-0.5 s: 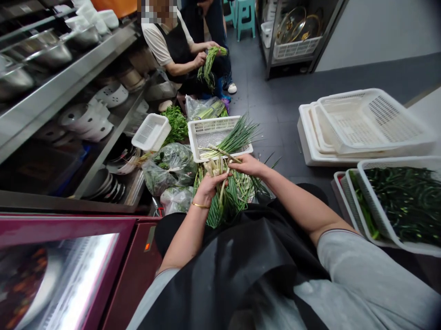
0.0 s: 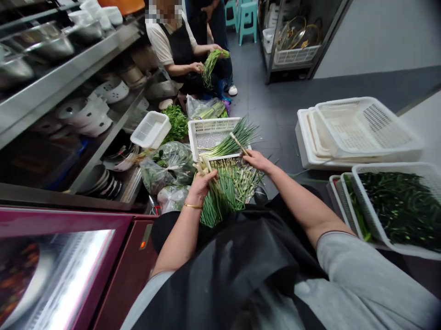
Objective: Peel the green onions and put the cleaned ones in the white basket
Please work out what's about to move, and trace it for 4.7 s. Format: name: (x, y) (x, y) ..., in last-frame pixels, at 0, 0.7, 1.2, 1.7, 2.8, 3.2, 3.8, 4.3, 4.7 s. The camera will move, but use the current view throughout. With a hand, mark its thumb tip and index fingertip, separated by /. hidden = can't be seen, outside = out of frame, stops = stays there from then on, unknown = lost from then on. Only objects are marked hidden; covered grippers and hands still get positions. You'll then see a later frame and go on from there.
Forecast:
left hand: (220, 173)/(218, 174) (227, 170)/(223, 167) (224, 177)/(220, 176) (221, 171)/(217, 170) (218, 172)/(215, 172) (221, 178)/(219, 174) (223, 187)/(223, 179) (222, 185)/(221, 180) (221, 176)/(220, 171)
right hand: (242, 160)/(241, 159) (222, 168)/(220, 166) (229, 165)/(231, 166) unknown

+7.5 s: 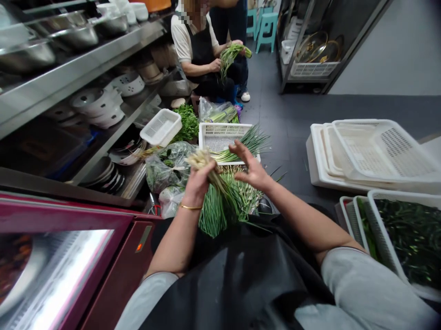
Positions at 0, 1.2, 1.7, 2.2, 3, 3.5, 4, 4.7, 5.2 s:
bunch of peeled green onions: (214, 191) (232, 142) (234, 148) stops
bunch of unpeeled green onions: hidden hidden hidden (220, 186) (231, 188) (225, 192) (252, 186) (245, 184) (255, 179)
left hand: (219, 160)/(216, 162) (186, 175)/(188, 177) (192, 181)/(195, 176) (187, 178)/(191, 173) (232, 180)/(227, 173) (230, 182)/(228, 178) (247, 182)/(245, 177) (243, 169)/(238, 167) (236, 168)/(235, 169)
right hand: (223, 183)/(221, 146) (217, 147)/(219, 142) unknown

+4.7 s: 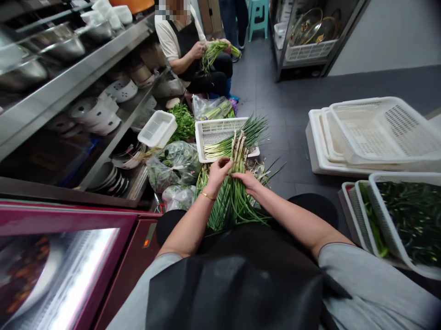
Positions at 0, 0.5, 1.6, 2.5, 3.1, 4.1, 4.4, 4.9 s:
bunch of unpeeled green onions: (238, 179) (246, 173) (282, 186) (250, 177) (242, 177) (281, 169) (249, 174) (254, 170)
small bunch of peeled green onions: hidden hidden (236, 161) (232, 179) (220, 177) (215, 182) (229, 180) (228, 181)
left hand: (233, 164)/(230, 163) (225, 164)/(226, 164) (217, 147)/(216, 148) (246, 172)/(242, 170) (232, 171)/(230, 170) (221, 181)/(222, 181) (238, 176)/(239, 176) (240, 175)/(238, 175)
right hand: (231, 175)/(232, 171) (233, 170)/(236, 164) (276, 192)/(274, 187) (242, 178)/(243, 173) (234, 176)/(236, 173) (276, 158)/(277, 158) (241, 171)/(241, 168) (244, 161)/(247, 160)

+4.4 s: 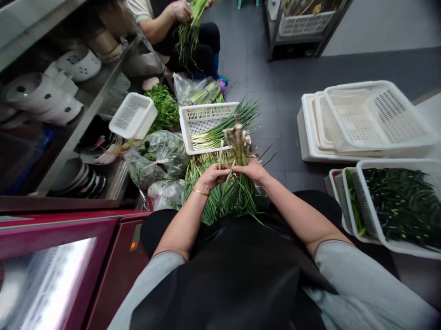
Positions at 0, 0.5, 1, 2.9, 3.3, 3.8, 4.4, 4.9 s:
bunch of unpeeled green onions: (242, 170) (248, 165) (244, 171) (245, 172) (254, 171) (239, 173) (293, 157) (242, 170)
small bunch of peeled green onions: (220, 176) (219, 178) (217, 183) (219, 179) (209, 176) (214, 182) (203, 183) (219, 180)
left hand: (230, 172)/(231, 171) (232, 171)/(230, 170) (233, 178)/(228, 179) (233, 166)/(231, 164) (224, 162)/(223, 163) (229, 179)/(226, 176) (213, 185)/(210, 184) (232, 177)/(232, 176)
right hand: (233, 166)/(233, 162) (236, 155)/(239, 153) (230, 167)/(237, 168) (234, 171)/(236, 167) (240, 168)/(242, 164) (230, 173)/(234, 171) (288, 134)/(287, 139) (228, 166)/(233, 166)

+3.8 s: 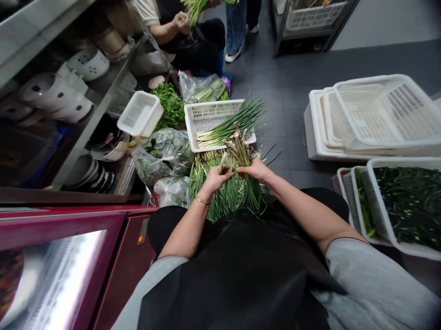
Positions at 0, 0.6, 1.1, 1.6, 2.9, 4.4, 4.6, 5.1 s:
bunch of unpeeled green onions: (245, 170) (302, 153) (248, 166) (262, 162) (261, 165) (250, 171) stops
small bunch of peeled green onions: (220, 178) (209, 180) (225, 176) (226, 176) (215, 181) (222, 178) (223, 176) (222, 170)
left hand: (235, 175)/(232, 172) (219, 181)/(216, 180) (239, 173)/(238, 172) (237, 165)/(239, 168) (224, 164)/(225, 172) (241, 173)/(235, 174) (241, 171)/(235, 174) (240, 158)/(233, 164)
right hand: (236, 169)/(240, 168) (297, 129)/(296, 135) (234, 162)/(240, 162) (250, 150)/(253, 149) (251, 151)/(253, 150) (237, 167)/(240, 164) (241, 165)/(243, 162) (236, 173)/(237, 166)

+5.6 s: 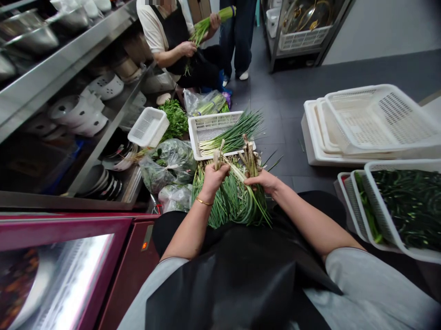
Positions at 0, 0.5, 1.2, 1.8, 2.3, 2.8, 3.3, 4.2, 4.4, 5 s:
bunch of unpeeled green onions: (254, 179) (280, 191) (255, 171) (276, 170) (262, 167) (251, 172) (251, 170) (292, 162) (261, 174) (260, 169)
small bunch of peeled green onions: (218, 176) (197, 172) (230, 184) (217, 185) (211, 180) (224, 183) (224, 182) (209, 185) (221, 184) (222, 177)
left hand: (226, 164)/(224, 169) (207, 158)/(205, 162) (247, 181)/(241, 184) (228, 183)/(230, 185) (221, 170)/(225, 170) (238, 176)/(234, 176) (238, 174)/(233, 175) (221, 178)/(219, 177) (230, 175)/(235, 177) (237, 168)/(230, 170)
right hand: (244, 184)/(248, 179) (271, 193)/(272, 190) (243, 171)/(248, 171) (273, 163)/(274, 161) (252, 158)/(254, 156) (241, 170)/(242, 164) (238, 167)/(244, 166) (285, 140)/(286, 145) (248, 164)/(248, 159) (244, 160)/(249, 157)

